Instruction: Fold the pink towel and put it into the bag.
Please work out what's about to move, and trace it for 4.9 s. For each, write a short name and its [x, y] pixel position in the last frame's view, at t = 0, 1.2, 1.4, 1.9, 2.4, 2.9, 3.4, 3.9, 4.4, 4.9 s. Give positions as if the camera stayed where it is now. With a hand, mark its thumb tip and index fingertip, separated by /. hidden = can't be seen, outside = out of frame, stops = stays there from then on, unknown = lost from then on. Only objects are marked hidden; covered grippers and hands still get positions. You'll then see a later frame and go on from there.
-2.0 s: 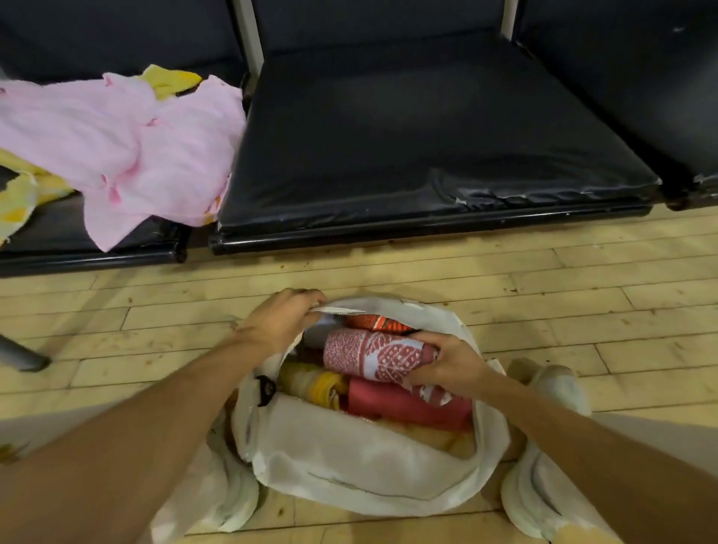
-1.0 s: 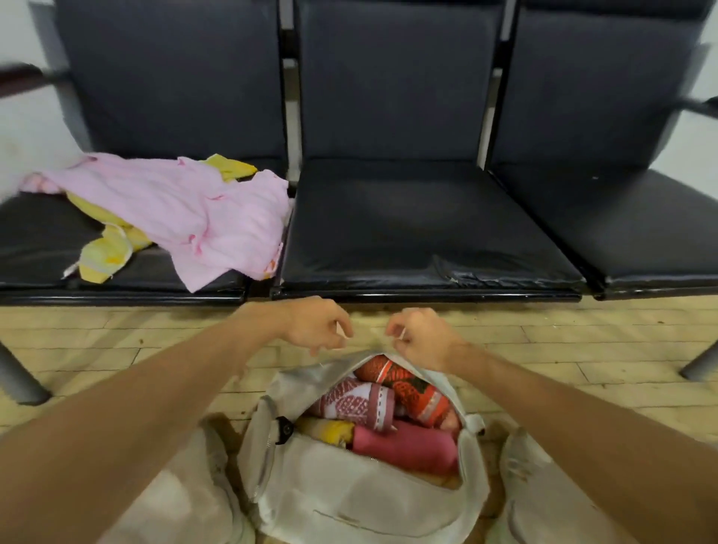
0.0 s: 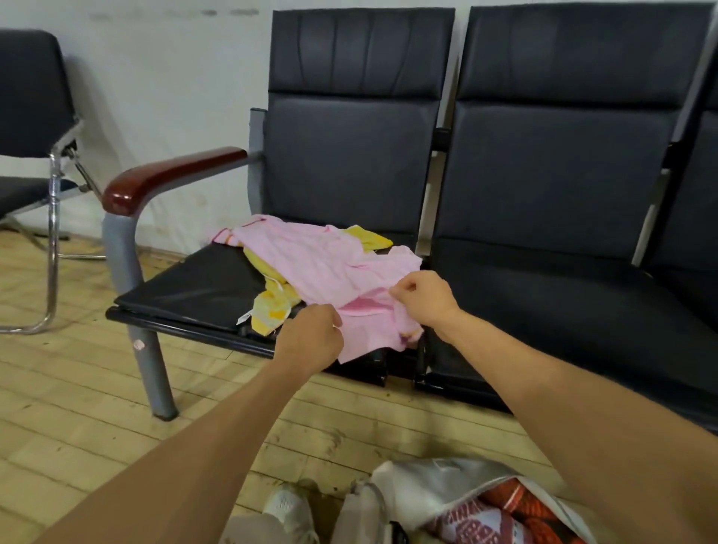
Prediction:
pink striped towel: [342, 280] [486, 361] [493, 386] [474, 381] [549, 366] [554, 425] [546, 402] [556, 404] [553, 402] [552, 411]
left hand: [325, 326]/[337, 318] [512, 334]/[498, 340] [528, 359]/[515, 361] [515, 366]/[518, 365] [546, 328]/[552, 320] [489, 286]/[474, 305] [520, 306]/[530, 286] [469, 278]/[469, 275] [490, 281]/[480, 264] [471, 274]/[483, 273]
right hand: [393, 286]/[400, 303] [669, 406]/[714, 434] [656, 426]/[682, 449] [549, 384]/[560, 391] [694, 329]/[687, 317] outside outside outside outside outside

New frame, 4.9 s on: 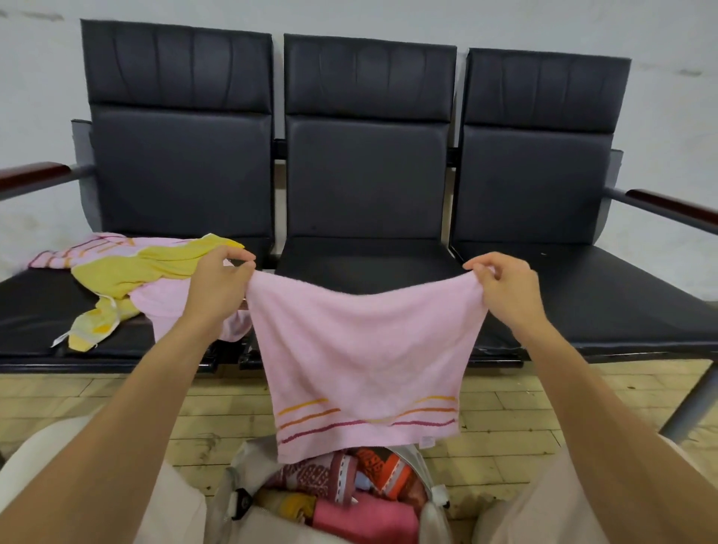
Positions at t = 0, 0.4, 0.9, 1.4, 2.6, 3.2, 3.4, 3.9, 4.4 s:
pink striped towel: [366, 361] [366, 357] [359, 340] [364, 399] [356, 352] [351, 347] [345, 350] [348, 340] [348, 337]
left hand: [248, 259]/[257, 257] [270, 270]/[270, 258] [245, 255]/[248, 273] [292, 275]/[309, 285] [245, 250]/[246, 253] [246, 243]/[247, 244] [239, 240]/[242, 242] [233, 236]/[232, 234] [229, 233]/[225, 234]
right hand: [480, 262]/[467, 261] [454, 288]/[457, 267] [474, 260]/[467, 269] [437, 320]/[432, 335] [496, 266]/[489, 264] [488, 268]/[480, 268] [476, 278]/[467, 279] [478, 266]/[474, 258] [481, 258]/[479, 252]

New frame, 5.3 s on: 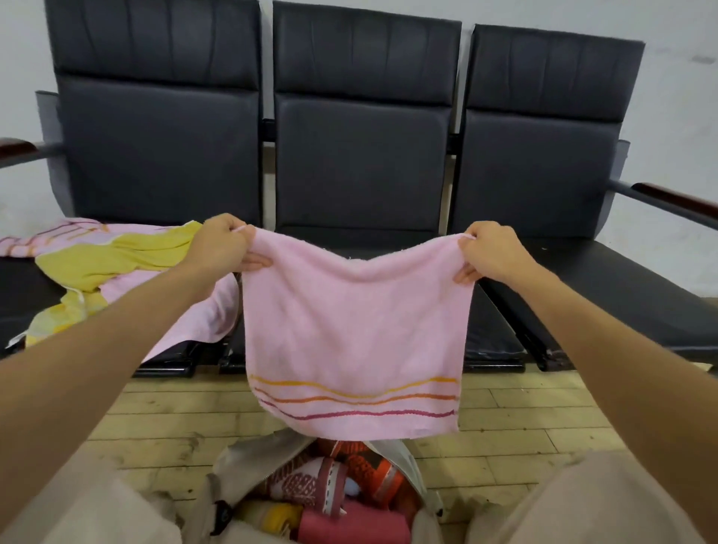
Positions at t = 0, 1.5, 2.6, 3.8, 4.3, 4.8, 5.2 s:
pink striped towel: [357, 339] [358, 321] [356, 327] [392, 334] [393, 334] [369, 320] [355, 377]
left hand: [247, 228]/[254, 236] [285, 298]/[292, 291] [275, 323]/[241, 317] [396, 267]/[405, 302] [386, 317]/[388, 324] [324, 289]/[334, 274] [329, 376]/[346, 294]
right hand: [470, 242]/[461, 252] [435, 295]/[425, 302] [443, 323]/[458, 329] [428, 323]/[418, 328] [406, 303]/[411, 323] [385, 287]/[386, 283] [338, 337]/[335, 338]

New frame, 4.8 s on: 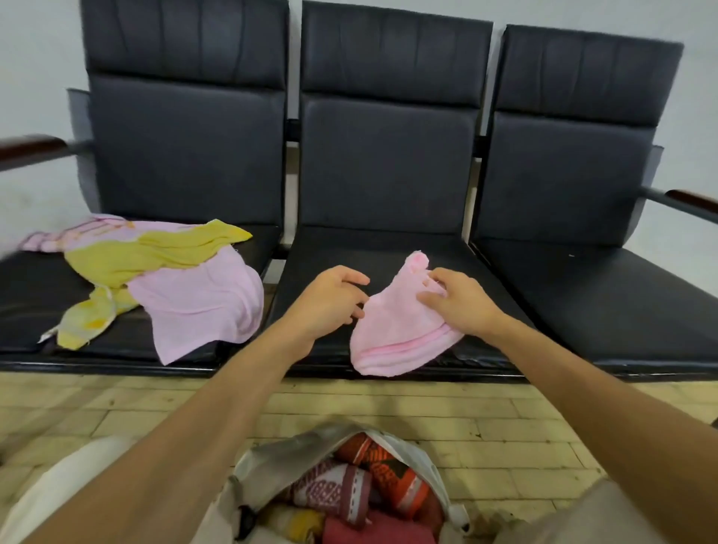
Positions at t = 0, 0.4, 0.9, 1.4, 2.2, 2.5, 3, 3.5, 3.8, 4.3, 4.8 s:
pink striped towel: [402, 325] [393, 383] [404, 432] [395, 378] [434, 367] [441, 354] [425, 352] [418, 361] [402, 352] [413, 345] [416, 322]
left hand: [360, 292]/[370, 277] [366, 382]/[384, 298] [379, 414]/[375, 395] [370, 355]/[358, 329] [379, 322]/[385, 304] [375, 306]/[393, 280] [355, 321]/[384, 309] [373, 316]/[382, 284] [364, 324]/[366, 323] [369, 311]/[380, 290] [368, 302]/[378, 271]
right hand: [419, 291]/[419, 287] [376, 342]/[372, 343] [404, 385]/[390, 377] [442, 337]/[432, 330] [469, 310]/[452, 299] [475, 310]/[459, 285] [486, 313]/[458, 295] [456, 302]/[444, 299] [455, 344]/[440, 342] [460, 356]/[446, 332] [463, 317]/[446, 281]

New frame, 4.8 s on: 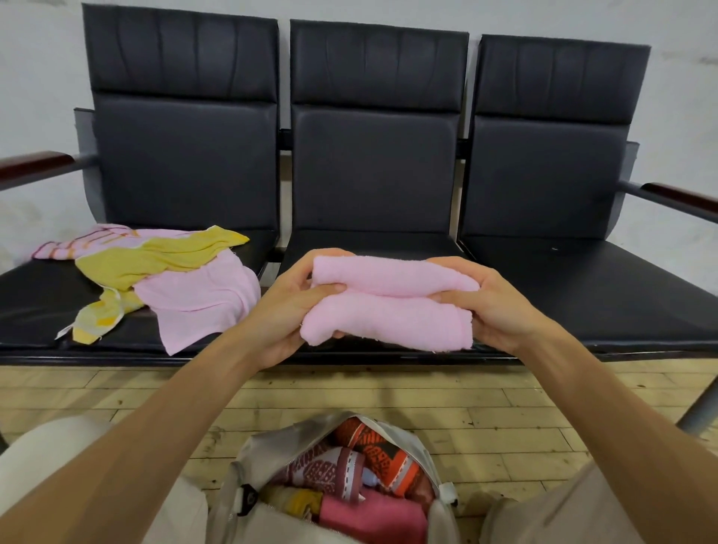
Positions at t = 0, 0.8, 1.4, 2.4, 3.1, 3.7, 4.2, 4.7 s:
pink striped towel: [389, 303] [388, 324] [394, 344] [380, 405] [405, 502] [391, 515] outside [377, 543]
left hand: [346, 286]/[355, 259] [349, 292]/[357, 272] [357, 371]/[381, 320] [350, 440]/[360, 403] [393, 529]/[403, 476] [378, 540]/[396, 493] outside/[395, 543] [370, 446]/[380, 440]
right hand: [432, 298]/[417, 268] [425, 304]/[410, 296] [438, 361]/[419, 327] [404, 428]/[382, 397] [416, 520]/[405, 492] outside outside [403, 460]/[394, 466]

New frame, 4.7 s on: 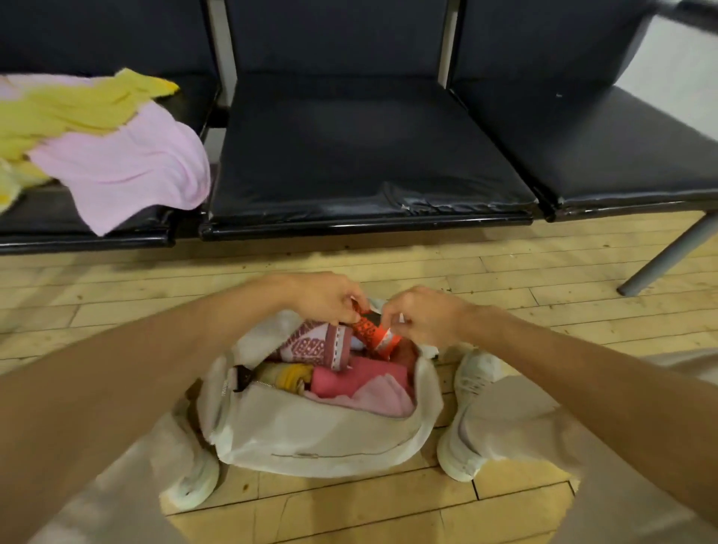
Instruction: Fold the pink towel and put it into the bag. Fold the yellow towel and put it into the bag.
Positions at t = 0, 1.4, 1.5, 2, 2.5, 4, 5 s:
yellow towel: [62, 114] outside outside outside [99, 70] [355, 188] [390, 193]
left hand: [358, 317]/[368, 310] outside outside outside/[29, 176] [85, 103]/[96, 124] [316, 208]/[317, 191] [336, 134]/[343, 125]
right hand: [393, 326]/[384, 332] [103, 173]/[92, 174] [66, 153]/[61, 156] [61, 93]/[39, 72] [191, 24]/outside [422, 114]/[405, 127] [469, 144]/[468, 145]

